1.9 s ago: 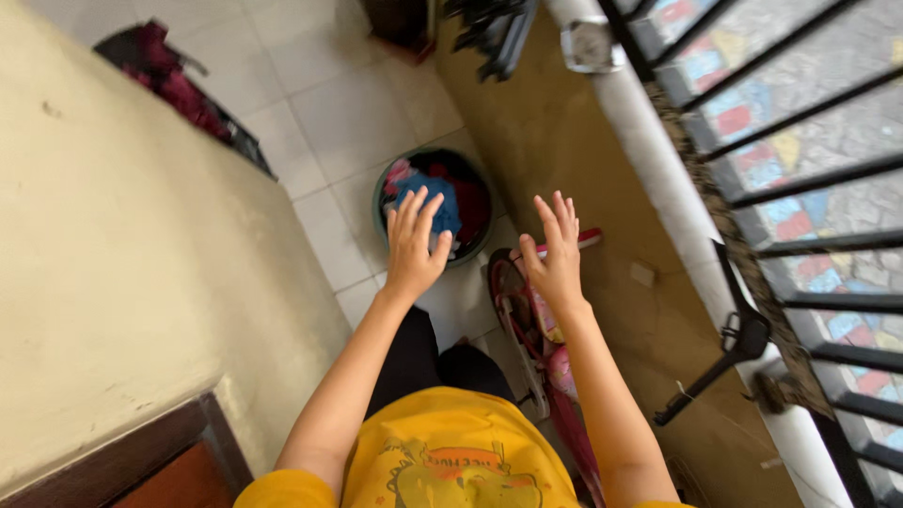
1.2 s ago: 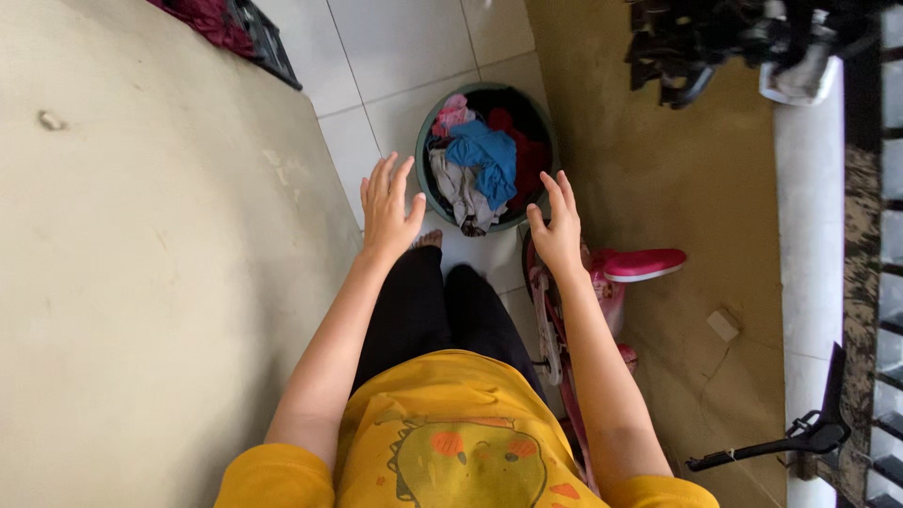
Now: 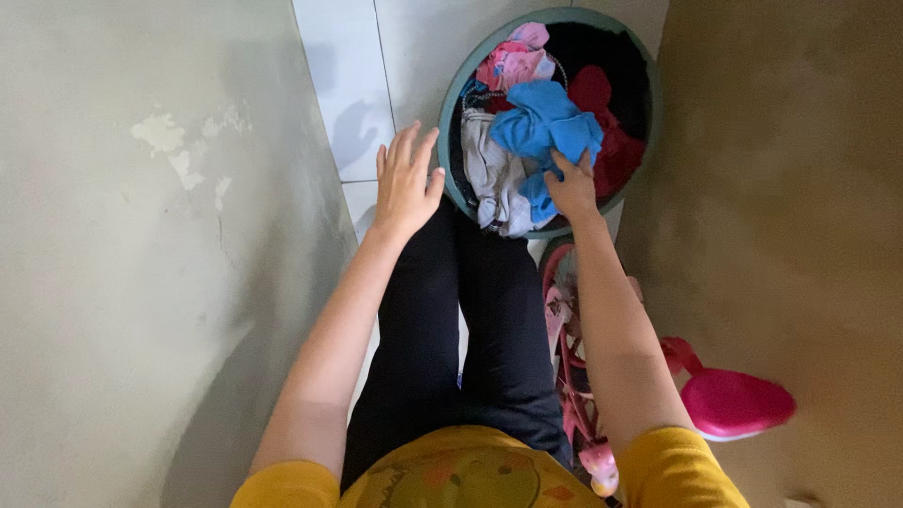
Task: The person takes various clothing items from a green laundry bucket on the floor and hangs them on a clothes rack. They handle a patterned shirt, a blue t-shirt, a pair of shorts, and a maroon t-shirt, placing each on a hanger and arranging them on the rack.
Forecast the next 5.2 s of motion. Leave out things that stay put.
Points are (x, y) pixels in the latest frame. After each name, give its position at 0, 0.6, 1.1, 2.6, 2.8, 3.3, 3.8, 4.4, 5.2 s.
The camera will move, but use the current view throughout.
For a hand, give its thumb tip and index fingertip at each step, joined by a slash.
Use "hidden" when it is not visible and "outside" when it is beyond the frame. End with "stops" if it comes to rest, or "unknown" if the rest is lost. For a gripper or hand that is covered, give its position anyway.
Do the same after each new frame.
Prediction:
blue t-shirt: (547, 134) (541, 153) (546, 185) outside outside (757, 167) (728, 106) (777, 184) (698, 242)
left hand: (439, 173)/(433, 130) (445, 195)/(441, 154) (510, 226)/(485, 178) unknown
right hand: (545, 174)/(553, 149) (568, 182)/(562, 174) (617, 214)/(623, 199) unknown

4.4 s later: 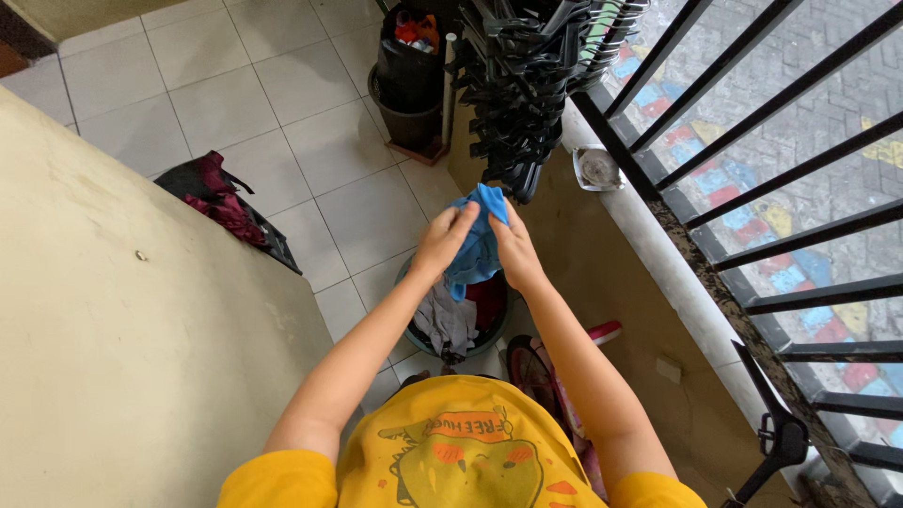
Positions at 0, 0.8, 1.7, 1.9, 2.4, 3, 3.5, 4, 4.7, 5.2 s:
blue t-shirt: (477, 243) (454, 260) (467, 216) (425, 197) (429, 70) (396, 49) (395, 62) (452, 112) (624, 291) (698, 341)
black clip hanger: hidden hidden hidden hidden hidden outside outside outside (857, 344) (815, 442)
left hand: (471, 209)/(467, 230) (487, 229)/(488, 221) (435, 152)/(434, 167) (432, 93)/(435, 111) outside outside outside (462, 74)/(488, 75) (662, 257)/(658, 275) (768, 293)/(737, 308)
right hand: (492, 215)/(487, 194) (471, 228)/(465, 206) (530, 211)/(526, 205) (550, 116)/(545, 113) outside/(578, 10) (560, 23)/(577, 23) (570, 8)/outside (615, 96)/(622, 84) (832, 426)/(792, 419) outside

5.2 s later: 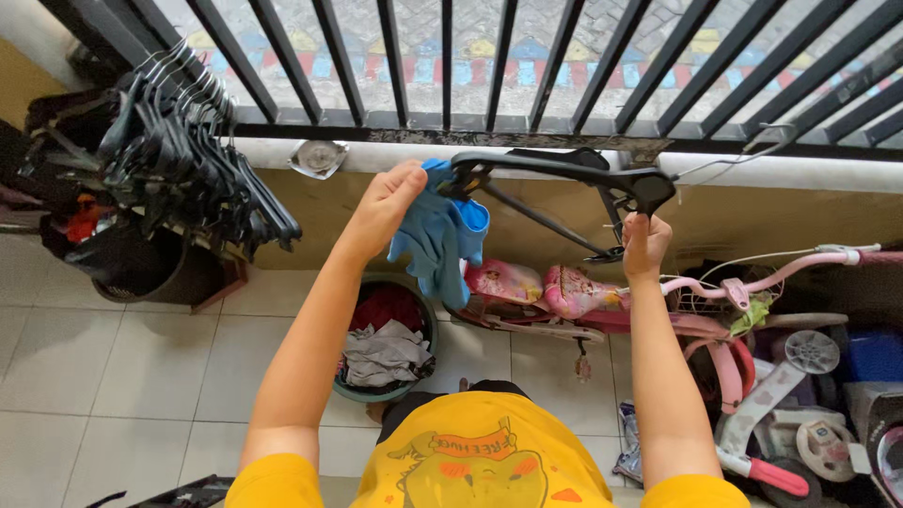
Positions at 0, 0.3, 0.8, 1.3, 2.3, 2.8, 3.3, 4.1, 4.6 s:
blue t-shirt: (439, 237) (446, 240) (428, 221) (436, 244) (497, 228) (455, 222) (436, 211) (447, 216) (468, 221)
black clip hanger: (586, 183) (573, 190) (575, 188) (565, 183) (520, 155) (503, 136) (404, 109) (446, 148) (471, 147)
left hand: (424, 168)/(431, 191) (435, 181)/(433, 188) (421, 172)/(412, 186) (449, 180)/(433, 187) (498, 164)/(503, 133) (478, 148)/(471, 128) (377, 118)/(365, 109) (418, 149)/(408, 133) (443, 146)/(432, 134)
right hand: (642, 216)/(630, 235) (649, 207)/(653, 219) (656, 195)/(666, 207) (610, 188)/(637, 200) (547, 175)/(572, 168) (493, 218)/(493, 182) (523, 206)/(539, 197) (503, 172)/(529, 176) (577, 177)/(582, 171)

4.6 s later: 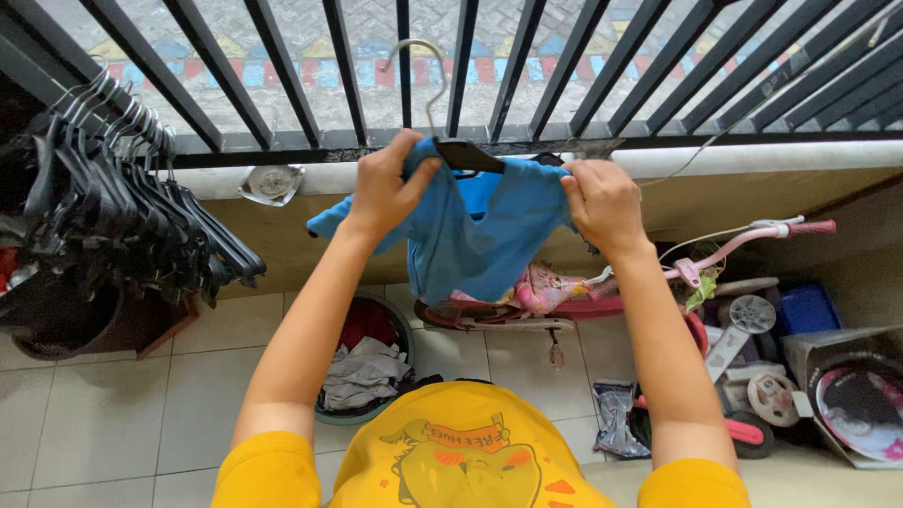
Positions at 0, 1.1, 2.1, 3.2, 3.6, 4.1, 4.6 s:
blue t-shirt: (468, 229) (582, 243) (864, 294) outside outside outside outside
black clip hanger: (463, 157) (660, 157) outside hidden hidden hidden hidden
left hand: (437, 159)/(424, 148) (589, 156)/(607, 133) outside outside outside outside outside
right hand: (566, 173)/(569, 168) (743, 257)/(752, 245) outside unknown

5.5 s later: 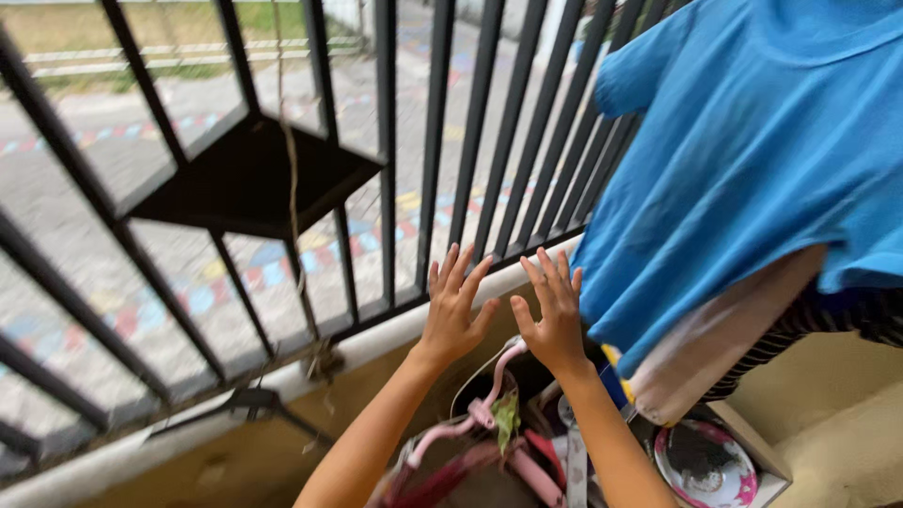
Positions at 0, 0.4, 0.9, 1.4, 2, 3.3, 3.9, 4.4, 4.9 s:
left hand: (494, 301)/(489, 258) (435, 344)/(420, 302) (307, 415)/(274, 379) outside outside outside outside outside outside
right hand: (515, 297)/(523, 260) (444, 340)/(445, 300) (322, 407)/(303, 370) outside outside outside outside outside outside

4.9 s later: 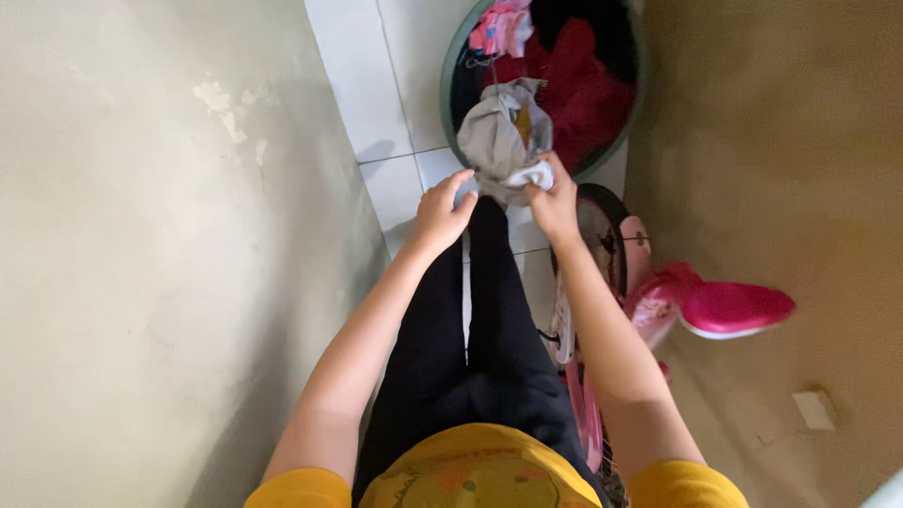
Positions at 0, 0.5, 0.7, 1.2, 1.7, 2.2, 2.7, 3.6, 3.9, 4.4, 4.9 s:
grey shorts with striped waistband: (504, 138) (490, 195) (488, 212) (491, 235) (509, 189) (580, 145) (531, 125) (685, 124) outside outside outside
left hand: (474, 192)/(471, 170) (507, 205)/(474, 168) (486, 220)/(485, 188) (526, 253)/(533, 252) (673, 198)/(611, 114) unknown
right hand: (533, 185)/(535, 164) (489, 279)/(486, 250) (517, 298)/(503, 268) (577, 245)/(568, 170) (656, 295)/(712, 178) (750, 182)/outside outside unknown

